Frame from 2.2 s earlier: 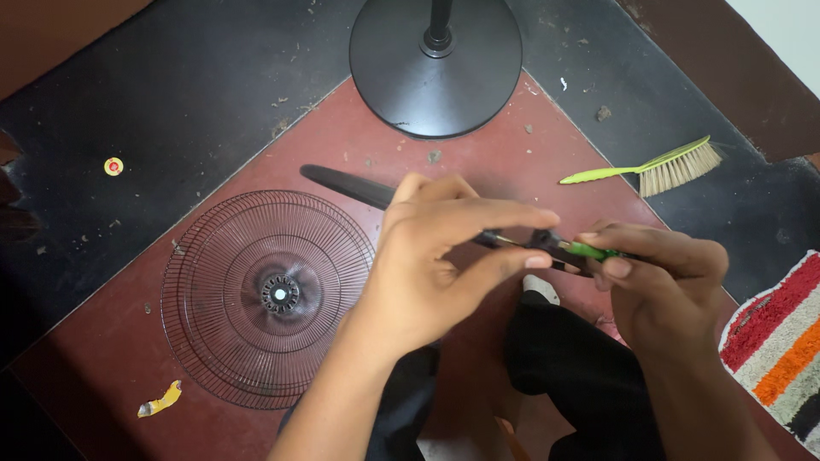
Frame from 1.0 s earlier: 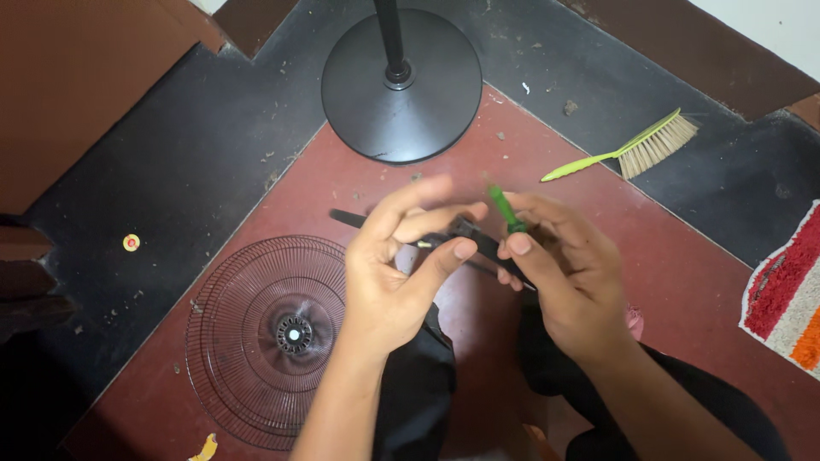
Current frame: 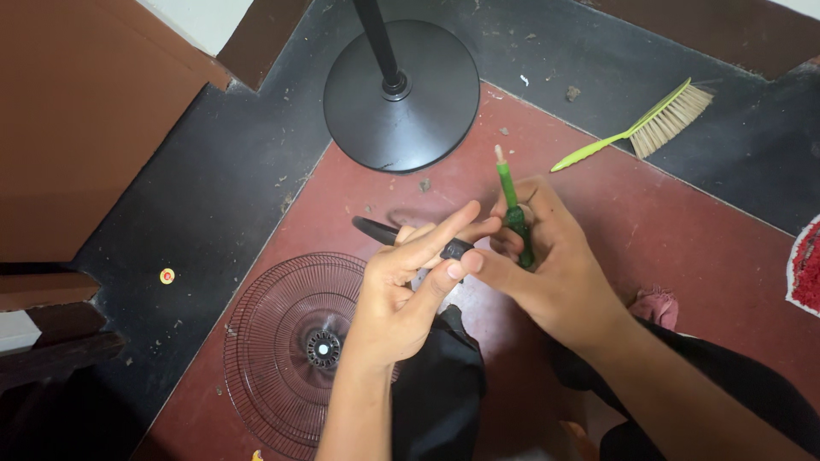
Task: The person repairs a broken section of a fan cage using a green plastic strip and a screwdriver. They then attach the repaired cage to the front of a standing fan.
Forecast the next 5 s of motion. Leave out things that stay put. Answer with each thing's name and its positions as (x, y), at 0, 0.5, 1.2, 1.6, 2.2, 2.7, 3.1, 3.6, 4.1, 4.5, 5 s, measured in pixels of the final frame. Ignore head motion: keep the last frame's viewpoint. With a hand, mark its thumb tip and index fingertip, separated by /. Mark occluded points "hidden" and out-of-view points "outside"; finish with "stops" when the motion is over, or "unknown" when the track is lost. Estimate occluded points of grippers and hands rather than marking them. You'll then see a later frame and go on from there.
black plastic fan cage rim ring: (456, 250) (462, 249) (460, 232) (453, 231) (458, 230) (341, 265) (335, 264) (326, 282) (340, 273) (341, 280) (491, 250)
green screwdriver: (514, 210) (512, 209) (523, 188) (520, 177) (451, 196) hidden hidden hidden hidden hidden (312, 245)
left hand: (467, 264)/(472, 204) (462, 262)/(473, 201) (443, 236)/(445, 198) (448, 241)/(462, 216) (465, 243)/(458, 223) (460, 241)/(453, 240) (460, 240)/(453, 241) (462, 240)/(432, 200) (464, 248)/(456, 241) (475, 250)/(453, 258) (460, 252)/(468, 252)
right hand: (471, 265)/(493, 219) (474, 258)/(495, 228) (510, 206)/(504, 190) (516, 205)/(507, 160) (417, 237)/(427, 210) (410, 251)/(415, 227) (406, 232)/(407, 211) (402, 208)/(395, 199) (380, 266)/(372, 250) (383, 264)/(373, 249) (342, 284)/(368, 248)

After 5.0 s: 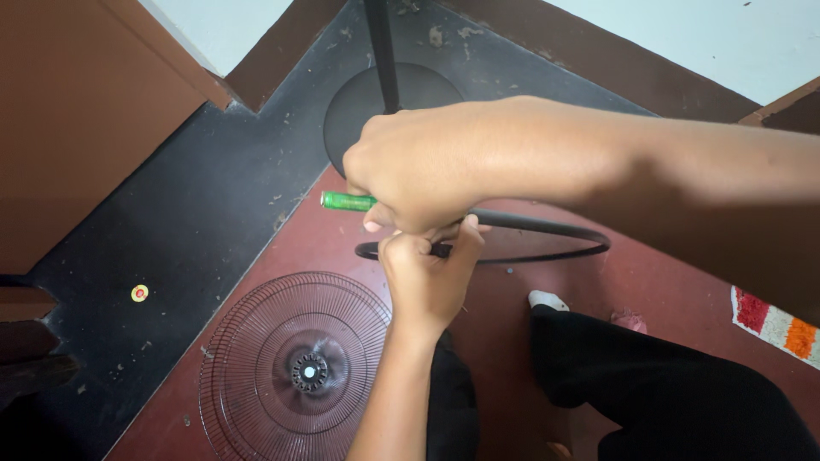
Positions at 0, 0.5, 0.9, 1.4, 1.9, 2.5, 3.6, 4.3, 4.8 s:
black plastic fan cage rim ring: (493, 219) (488, 217) (468, 206) (455, 201) (458, 200) (411, 185) (409, 146) (434, 169) (436, 172)
green screwdriver: (352, 201) (339, 176) (535, 132) (517, 200) (514, 181) (530, 285) hidden (484, 261) (484, 261)
left hand: (468, 220)/(474, 222) (466, 216)/(467, 216) (460, 213)/(457, 200) (476, 209)/(458, 192) (473, 208)/(462, 193) (409, 190)/(408, 193) (419, 151)/(403, 142) (448, 171)/(437, 164) (449, 177)/(439, 172)
right hand: (376, 235)/(397, 209) (349, 210)/(369, 196) (493, 156)/(491, 168) (477, 211)/(469, 193) (474, 205)/(473, 206) (514, 282)/(510, 286) (498, 281)/(506, 279) (452, 220)/(437, 221) (549, 280)/(551, 285)

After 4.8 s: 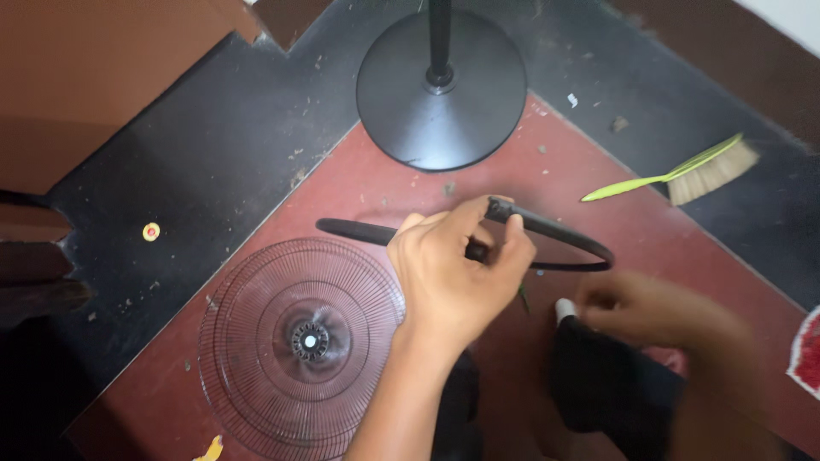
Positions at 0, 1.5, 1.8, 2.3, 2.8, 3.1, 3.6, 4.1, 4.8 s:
black plastic fan cage rim ring: (500, 210) (543, 233) (541, 243) (533, 240) (537, 243) (530, 242) (540, 243) (559, 228) (565, 227)
long brass screw: hidden (581, 199) (576, 192) (627, 186) (562, 219) (527, 237) (538, 236) (548, 235) (554, 234)
left hand: (516, 221)/(503, 211) (520, 257)/(531, 217) (524, 261)/(533, 226) (493, 260)/(502, 257) (496, 268)/(510, 260) (517, 244)/(503, 242) (520, 239)/(518, 220) (526, 245)/(518, 242) (533, 256)/(540, 240)
right hand: (592, 321)/(593, 324) (595, 192)/(583, 185) (588, 183)/(576, 179) (612, 208)/(620, 177) (553, 235)/(548, 218) (543, 239)/(529, 225) (553, 239)/(539, 225) (571, 245)/(575, 213) (567, 244)/(573, 214)

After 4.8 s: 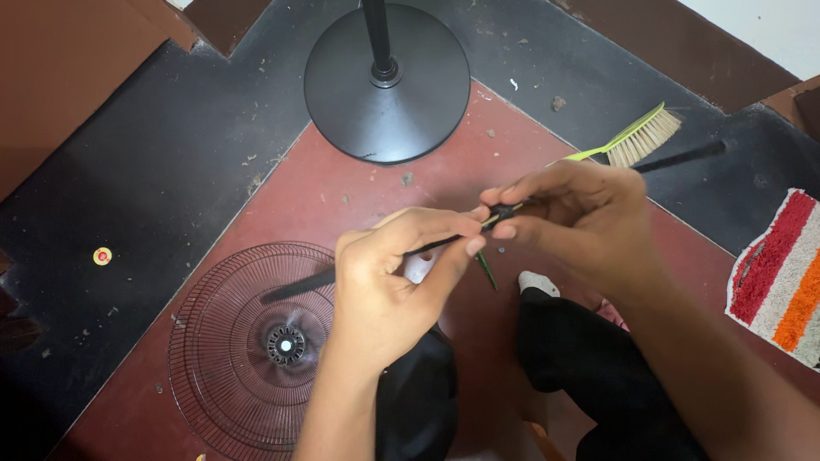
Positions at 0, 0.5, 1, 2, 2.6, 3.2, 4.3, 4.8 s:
black plastic fan cage rim ring: (500, 213) (490, 228) (480, 224) (455, 224) (469, 231) (499, 249) (417, 241) (437, 243)
long brass screw: (491, 220) (515, 222) (513, 215) (484, 213) (492, 218) (520, 246) (441, 235) (456, 244)
left hand: (471, 244)/(474, 228) (474, 235)/(461, 220) (471, 237)/(469, 208) (456, 231)/(443, 204) (467, 250)/(452, 228) (491, 268)/(483, 255) (422, 258)/(410, 249) (434, 267)/(424, 256)
right hand: (506, 228)/(508, 199) (500, 247)/(500, 216) (497, 242)/(497, 211) (685, 112)/(763, 76) (651, 115)/(718, 71) (624, 112)/(710, 70) (545, 210)/(525, 175) (497, 245)/(485, 216)

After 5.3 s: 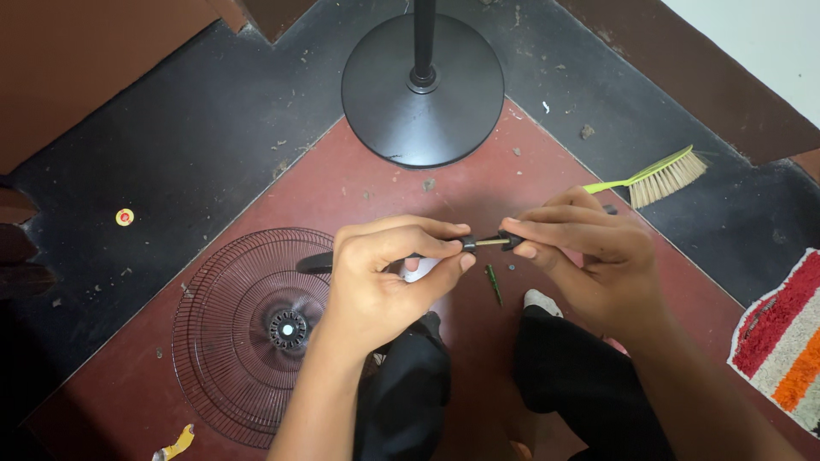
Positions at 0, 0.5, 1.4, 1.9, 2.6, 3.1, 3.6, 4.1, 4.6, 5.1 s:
black plastic fan cage rim ring: (469, 242) (472, 244) (489, 238) (489, 237) (478, 228) (479, 211) (488, 202) (502, 196) (494, 201) (495, 234)
long brass screw: (491, 241) (485, 245) (503, 239) (504, 234) (488, 227) (486, 210) (495, 202) (510, 196) (503, 201) (503, 234)
left hand: (464, 263)/(457, 251) (472, 262)/(457, 251) (479, 262)/(477, 227) (476, 260)/(468, 225) (472, 244)/(467, 218) (471, 225)/(467, 201) (477, 217)/(475, 194) (496, 209)/(494, 188) (489, 214)/(486, 192) (488, 248)/(484, 227)
right hand: (518, 254)/(508, 223) (509, 263)/(495, 230) (502, 256)/(502, 234) (505, 251)/(506, 228) (589, 186)/(596, 169) (512, 282)/(515, 279) (490, 288)/(488, 288) (483, 299)/(484, 291) (433, 298)/(423, 284) (540, 251)/(542, 237)

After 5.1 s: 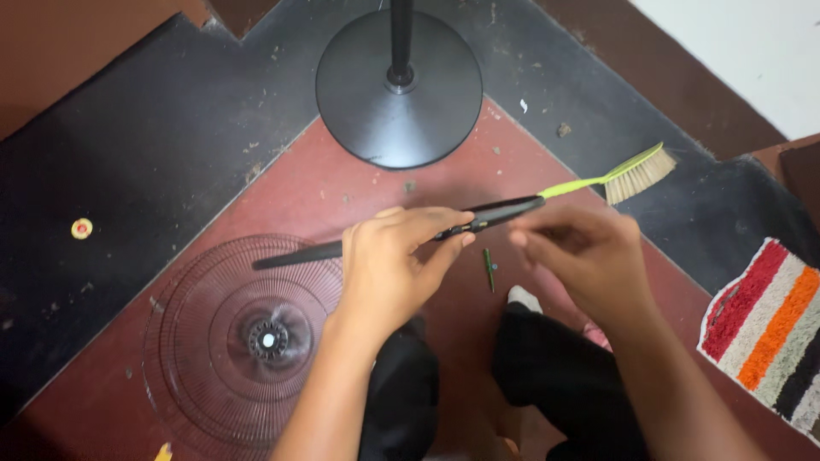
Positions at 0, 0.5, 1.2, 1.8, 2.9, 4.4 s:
black plastic fan cage rim ring: (474, 223) (475, 232) (473, 230) (469, 232) (470, 233) (466, 239)
long brass screw: (482, 223) (467, 234) (465, 231) (464, 233) (465, 233) (469, 237)
right hand: (517, 239)/(519, 226) (491, 239)/(489, 226) (490, 243)/(485, 220) (482, 239)/(480, 218) (487, 241)/(484, 223) (486, 244)/(480, 234)

